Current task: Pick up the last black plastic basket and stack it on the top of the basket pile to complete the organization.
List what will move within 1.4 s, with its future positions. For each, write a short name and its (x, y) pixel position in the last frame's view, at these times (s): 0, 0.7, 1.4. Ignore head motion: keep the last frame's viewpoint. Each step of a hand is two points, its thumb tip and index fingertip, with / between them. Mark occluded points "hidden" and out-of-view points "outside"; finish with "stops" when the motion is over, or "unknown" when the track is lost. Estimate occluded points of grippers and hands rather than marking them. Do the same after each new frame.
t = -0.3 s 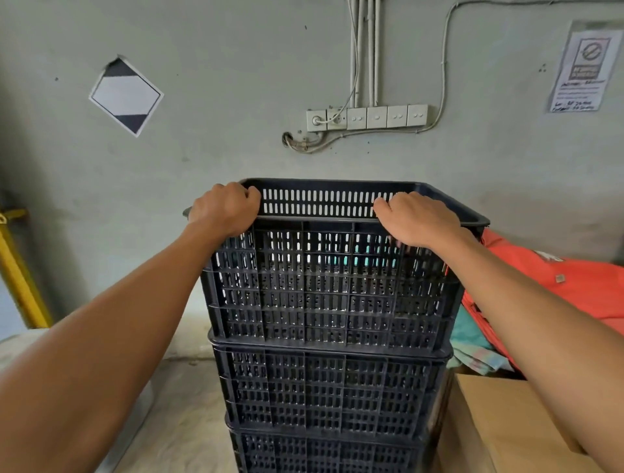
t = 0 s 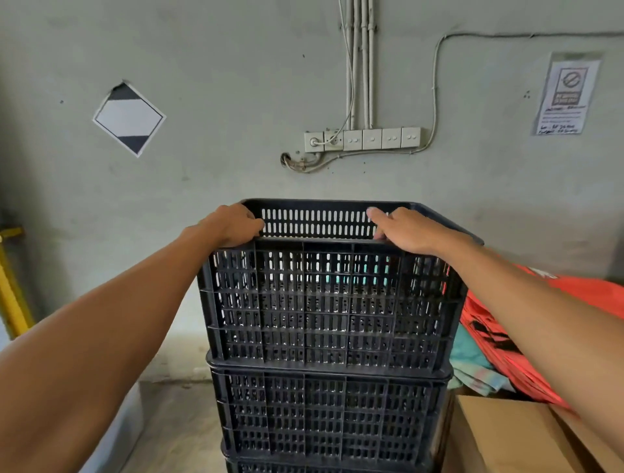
left hand: (258, 222)/(247, 240) (266, 220)/(242, 213) (271, 203)/(261, 216)
right hand: (370, 208)/(379, 246) (404, 204)/(421, 207) (395, 211)/(413, 239)

